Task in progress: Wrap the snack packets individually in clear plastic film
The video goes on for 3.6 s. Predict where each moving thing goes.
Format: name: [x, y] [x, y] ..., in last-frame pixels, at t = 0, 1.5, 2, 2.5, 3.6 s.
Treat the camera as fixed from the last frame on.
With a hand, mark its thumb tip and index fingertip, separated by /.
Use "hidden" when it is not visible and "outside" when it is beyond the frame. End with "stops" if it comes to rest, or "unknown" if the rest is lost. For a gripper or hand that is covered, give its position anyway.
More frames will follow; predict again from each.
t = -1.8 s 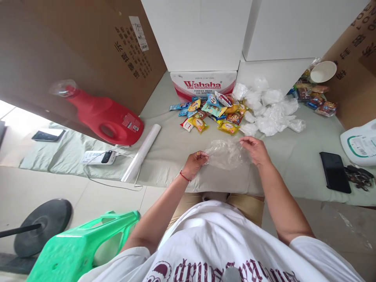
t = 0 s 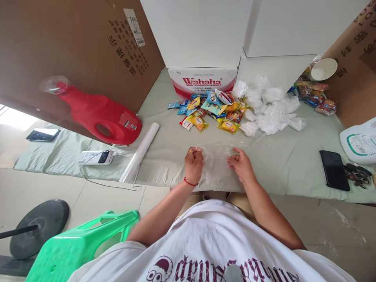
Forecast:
yellow snack packet with dark stripe: [194, 103] [194, 103] [194, 103] [191, 106] [212, 159]
left hand: [200, 148]/[198, 152] [198, 165]/[198, 162] [205, 159]/[206, 149] stops
right hand: [227, 156]/[232, 149] [250, 175]/[242, 171] [192, 114]/[191, 116] [194, 114]/[194, 105] [214, 161]/[214, 153]

